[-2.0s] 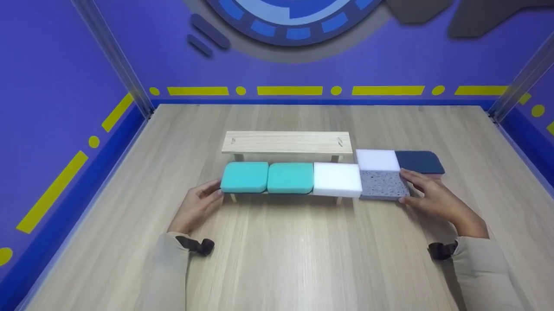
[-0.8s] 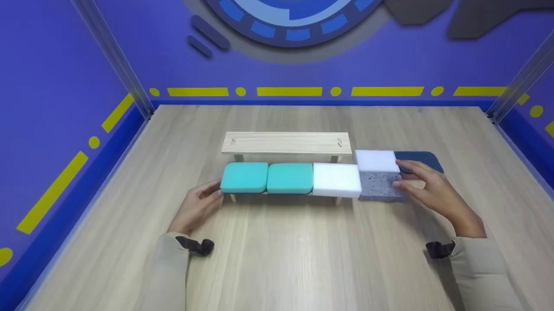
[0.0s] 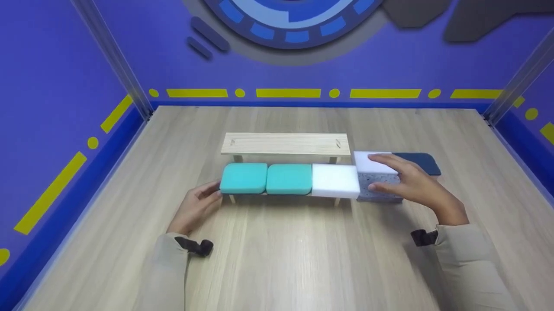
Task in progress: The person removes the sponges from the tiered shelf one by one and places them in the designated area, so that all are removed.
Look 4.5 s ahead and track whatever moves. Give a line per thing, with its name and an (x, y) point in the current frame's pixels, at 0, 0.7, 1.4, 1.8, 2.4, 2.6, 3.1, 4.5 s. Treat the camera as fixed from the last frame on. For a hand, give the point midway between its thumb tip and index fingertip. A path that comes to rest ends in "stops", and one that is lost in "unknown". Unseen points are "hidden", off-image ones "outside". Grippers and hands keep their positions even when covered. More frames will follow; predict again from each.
white sponge: (335, 181) (335, 181) (335, 181) (335, 180) (336, 180) (338, 180) (345, 180) (384, 181)
right hand: (373, 176) (354, 182) (346, 184) (346, 186) (347, 186) (348, 186) (358, 185) (395, 185)

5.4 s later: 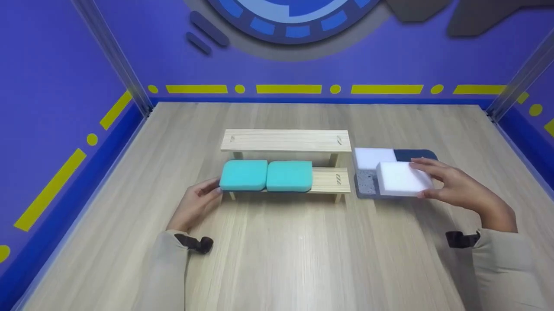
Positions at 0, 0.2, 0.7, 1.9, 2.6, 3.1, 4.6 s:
white sponge: (404, 178) (409, 177) (419, 179) (431, 183) stops
right hand: (416, 184) (421, 183) (432, 184) (443, 188) (442, 191) (437, 192) (421, 167)

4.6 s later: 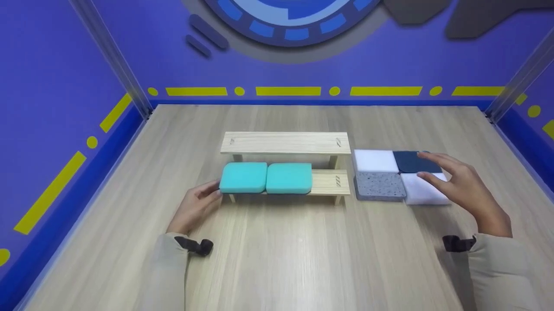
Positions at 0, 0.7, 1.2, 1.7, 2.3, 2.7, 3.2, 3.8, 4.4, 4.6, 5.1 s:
teal sponge: (289, 178) (289, 178) (289, 178) (289, 178) (289, 178) (289, 178) (290, 178) (293, 179) (301, 182) (306, 182) (316, 181)
right hand: (420, 169) (379, 166) (356, 167) (335, 172) (314, 179) (305, 182) (304, 182) (307, 183) (316, 186) (320, 186) (332, 186)

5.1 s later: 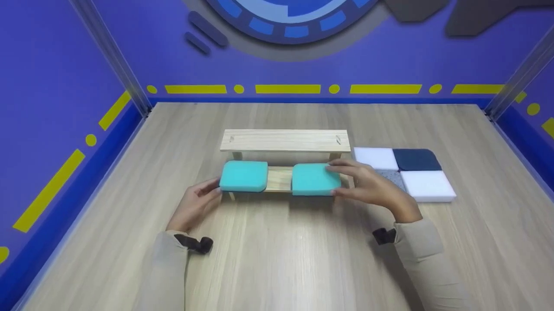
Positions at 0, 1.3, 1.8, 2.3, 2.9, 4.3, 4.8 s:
teal sponge: (316, 179) (345, 182) (357, 186) (365, 190) (374, 193) (384, 203) (385, 206)
right hand: (332, 184) (361, 188) (372, 191) (381, 195) (390, 198) (399, 207) (397, 209)

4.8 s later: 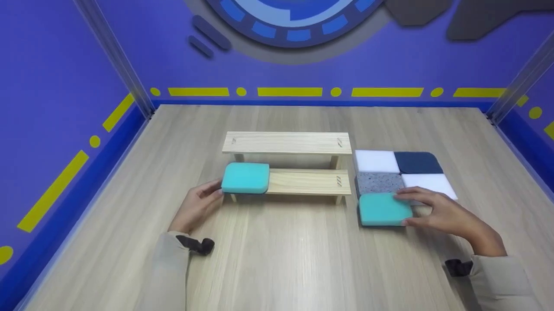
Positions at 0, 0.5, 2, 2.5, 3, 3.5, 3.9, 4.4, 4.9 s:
right hand: (398, 212) (399, 214) (391, 198) (376, 188) (353, 186) (329, 182) (308, 182) (286, 180) (271, 180)

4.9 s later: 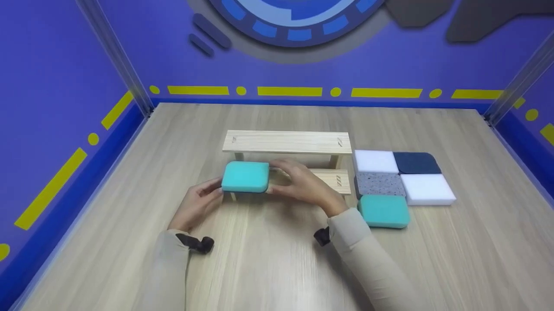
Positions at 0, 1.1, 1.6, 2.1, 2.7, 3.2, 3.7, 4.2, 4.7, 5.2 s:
teal sponge: (246, 176) (246, 176) (255, 177) (263, 178) (279, 181) (298, 181) (320, 177) (335, 176) (356, 176) (376, 182)
right hand: (272, 179) (265, 180) (273, 181) (281, 181) (298, 183) (316, 183) (340, 181) (355, 180) (376, 180) (396, 185)

